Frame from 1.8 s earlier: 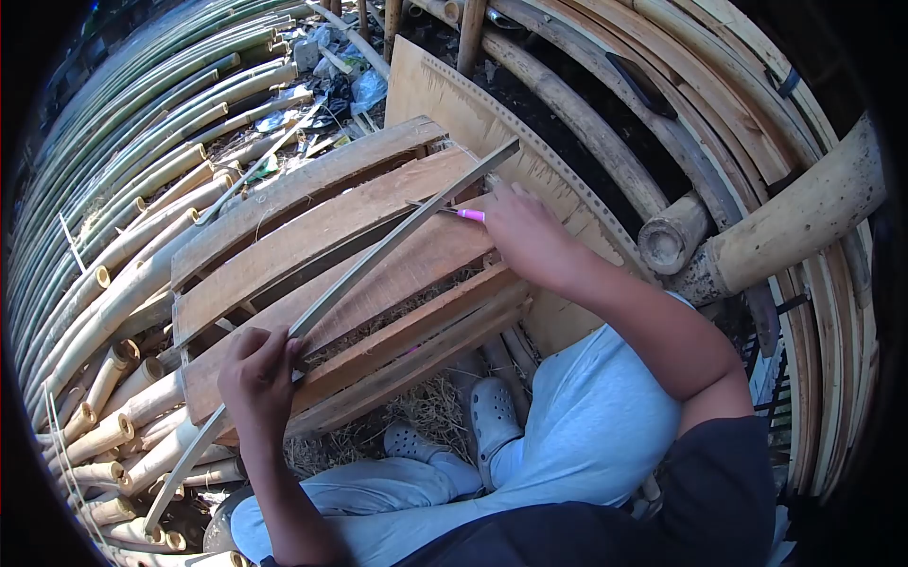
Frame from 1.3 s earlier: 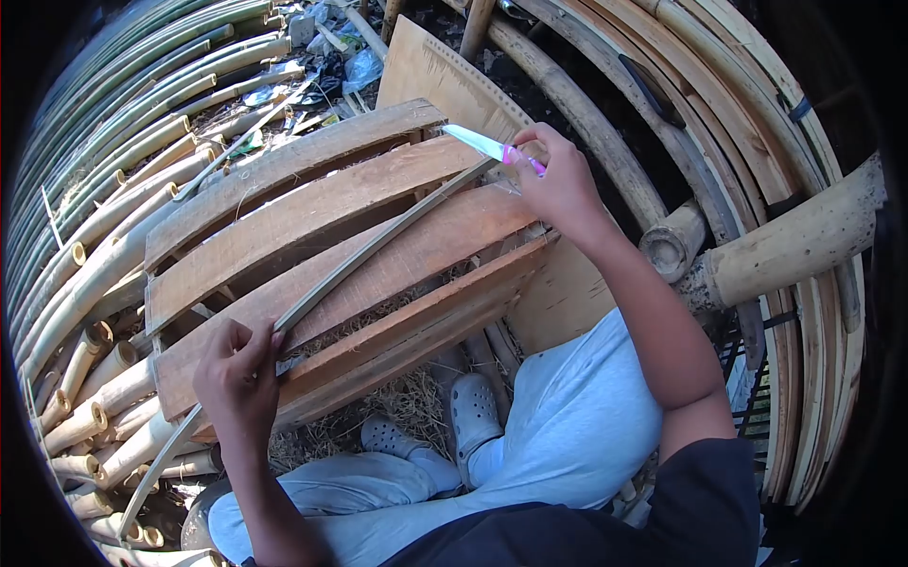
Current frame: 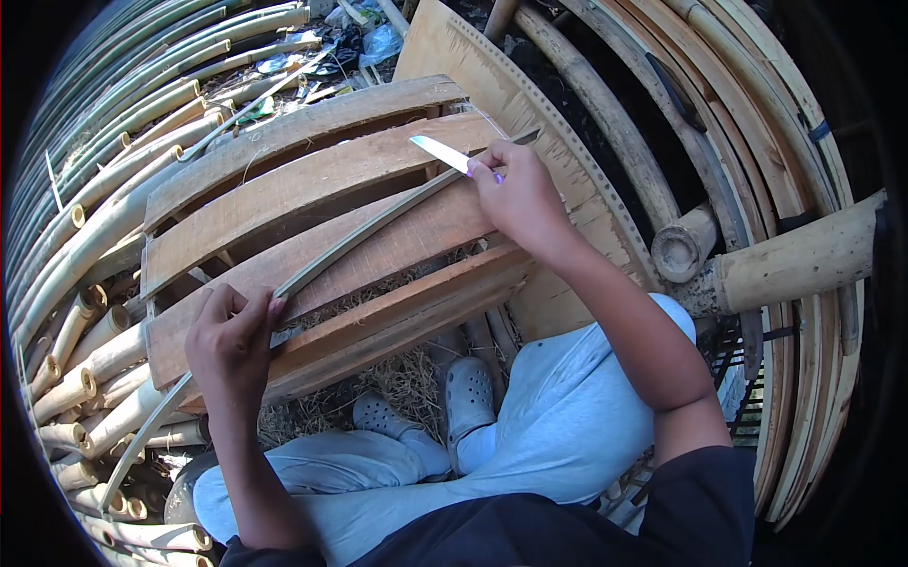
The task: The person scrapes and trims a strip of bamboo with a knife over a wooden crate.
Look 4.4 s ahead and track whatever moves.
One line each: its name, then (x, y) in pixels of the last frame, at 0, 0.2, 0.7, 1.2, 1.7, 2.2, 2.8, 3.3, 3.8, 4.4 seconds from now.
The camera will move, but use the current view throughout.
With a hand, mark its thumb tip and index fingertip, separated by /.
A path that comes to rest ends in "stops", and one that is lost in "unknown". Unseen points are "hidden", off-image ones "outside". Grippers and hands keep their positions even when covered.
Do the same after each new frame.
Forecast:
knife with pink handle: (463, 163) (478, 151) (470, 154) (411, 194) (423, 182) (424, 190) (459, 171) (539, 136) (596, 107) (549, 129)
right hand: (477, 162)/(489, 175) (482, 152)/(497, 164) (479, 155)/(491, 170) (431, 188)/(445, 199) (466, 194)/(472, 187) (457, 218)/(464, 212) (490, 186)/(491, 175) (548, 162)/(552, 157) (593, 115)/(603, 116) (553, 131)/(557, 130)

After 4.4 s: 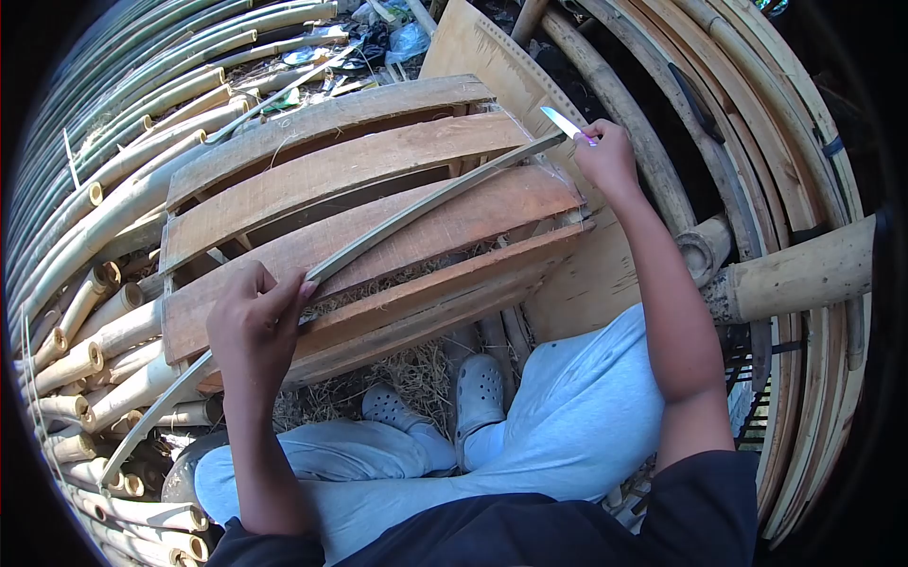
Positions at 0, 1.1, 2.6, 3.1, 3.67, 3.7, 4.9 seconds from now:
long thin bamboo strip: (329, 265) (330, 266) (321, 265) (323, 261) (320, 255) (320, 256) (357, 231)
knife with pink handle: (573, 132) (484, 167) (452, 181) (500, 172) (490, 173) (490, 171) (529, 123)
left hand: (303, 288)/(296, 274) (307, 287)/(297, 279) (309, 277)/(298, 272) (320, 279)/(302, 269) (321, 282)/(290, 265) (320, 282)/(288, 265) (348, 250)/(323, 243)
right hand: (577, 135)/(581, 134) (491, 174)/(498, 178) (466, 188)/(477, 193) (516, 176)/(519, 174) (500, 179)/(507, 180) (501, 178)/(507, 178) (535, 128)/(538, 131)

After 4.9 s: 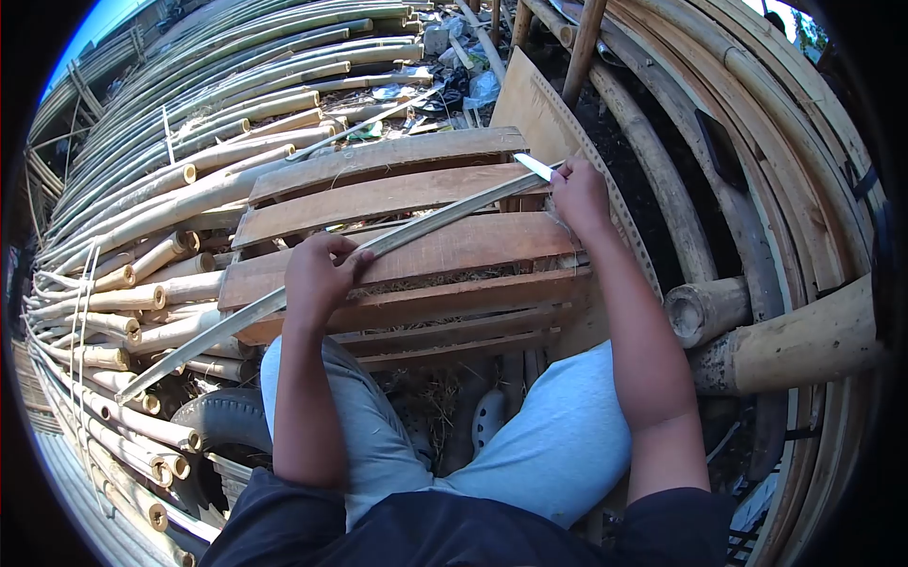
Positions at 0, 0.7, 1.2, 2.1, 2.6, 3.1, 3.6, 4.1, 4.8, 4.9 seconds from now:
long thin bamboo strip: (377, 247) (386, 244) (389, 242) (392, 239) (393, 241) (392, 240) (396, 240) (404, 243) stops
knife with pink handle: (546, 173) (497, 183) (534, 170) (499, 183) (484, 190) (475, 192) (473, 195) (454, 196) (523, 169) (542, 164)
left hand: (366, 259)/(351, 251) (380, 248)/(364, 247) (386, 248)/(366, 248) (393, 244)/(369, 247) (387, 247)/(364, 249) (392, 247)/(368, 250) (396, 247)/(373, 250) (399, 250)/(376, 251) (394, 254)/(382, 248) (392, 259)/(380, 250)
right hand: (551, 178)/(555, 181) (512, 181)/(519, 185) (528, 172)/(534, 176) (507, 185)/(516, 188) (489, 197)/(499, 196) (490, 191)/(500, 196) (479, 194)/(491, 200) (452, 208)/(469, 206) (531, 182)/(538, 165) (543, 178)/(551, 163)

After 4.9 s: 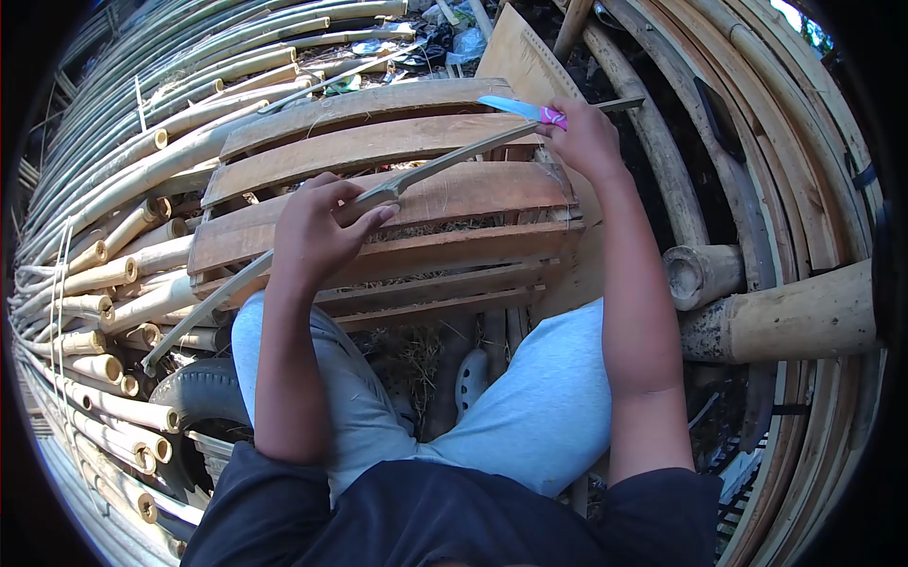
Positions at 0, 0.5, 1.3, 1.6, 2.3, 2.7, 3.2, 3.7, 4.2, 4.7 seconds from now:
long thin bamboo strip: (389, 189) (385, 187) (383, 189) (383, 188) (383, 192) (355, 201) (341, 186) (348, 196) (339, 185) (345, 192)
knife with pink handle: (535, 113) (576, 108) (468, 138) (494, 127) (500, 124) (448, 149) (479, 140) (470, 143) (462, 136) (422, 162)
left hand: (373, 207)/(360, 197) (364, 204)/(356, 196) (364, 204)/(357, 197) (365, 204)/(357, 196) (364, 207)/(355, 196) (336, 222)/(326, 209) (308, 206)/(309, 193) (310, 216)/(311, 205) (316, 212)/(310, 186) (331, 215)/(341, 188)
right hand: (536, 128)/(545, 113) (575, 117)/(584, 117) (474, 145)/(485, 144) (492, 134)/(497, 137) (510, 138)/(515, 136) (462, 161)/(475, 160) (500, 152)/(505, 142) (501, 145)/(498, 141) (495, 137)/(487, 133) (445, 159)/(448, 155)

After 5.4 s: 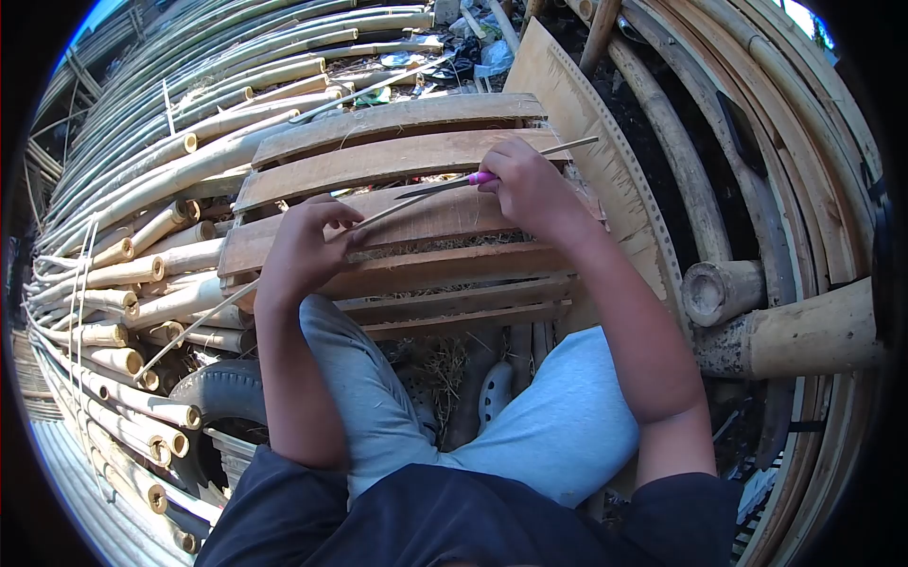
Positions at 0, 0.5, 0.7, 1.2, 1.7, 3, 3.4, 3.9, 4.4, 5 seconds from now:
long thin bamboo strip: (369, 221) (380, 213) (382, 216) (386, 218) (387, 222) (393, 219) (386, 218) (392, 219) stops
knife with pink handle: (460, 183) (474, 170) (465, 178) (465, 178) (472, 183) (487, 152) (532, 140) (567, 158) (553, 172) (581, 176)
left hand: (356, 236)/(356, 219) (358, 218)/(359, 209) (368, 227)/(365, 222) (385, 227)/(376, 216) (384, 228)/(376, 215) (383, 236)/(370, 218) (374, 236)/(370, 221) (378, 230)/(373, 224) (377, 236)/(374, 228) (374, 237)/(369, 229)
right hand: (486, 179)/(489, 174) (495, 170)/(497, 164) (487, 176)/(491, 171) (488, 180)/(493, 174) (491, 185)/(499, 176) (499, 161)/(513, 168) (553, 152)/(560, 146) (577, 163)/(585, 171) (560, 173)/(570, 189) (587, 180)/(594, 191)

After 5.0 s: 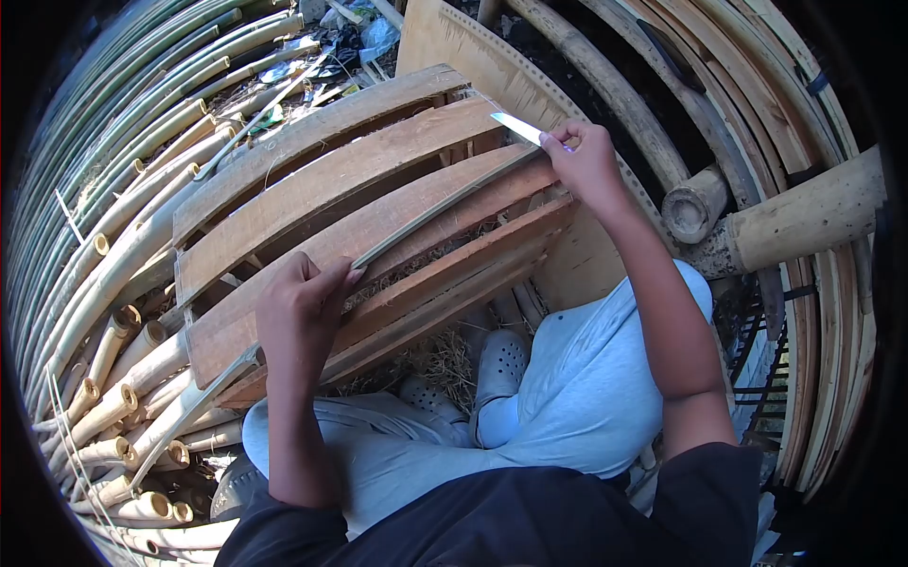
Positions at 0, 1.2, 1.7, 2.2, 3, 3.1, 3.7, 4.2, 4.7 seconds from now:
long thin bamboo strip: (367, 258) (368, 259) (368, 260) (367, 263) (347, 269) (340, 268) (350, 269) stops
knife with pink handle: (536, 136) (532, 141) (475, 169) (449, 184) (546, 120) (539, 131) (544, 126) (531, 134) (515, 138)
left hand: (354, 277)/(344, 270) (350, 278)/(344, 266) (355, 279)/(346, 269) (354, 280)/(346, 270) (330, 288)/(323, 284) (330, 283)/(322, 281) (337, 288)/(327, 285) stops
right hand: (544, 139)/(552, 148) (538, 144)/(543, 154) (483, 169)/(492, 177) (452, 195)/(470, 193) (539, 145)/(550, 140) (543, 140)/(554, 136) (552, 137)/(558, 132) (538, 139)/(543, 140) (528, 141)/(535, 144)

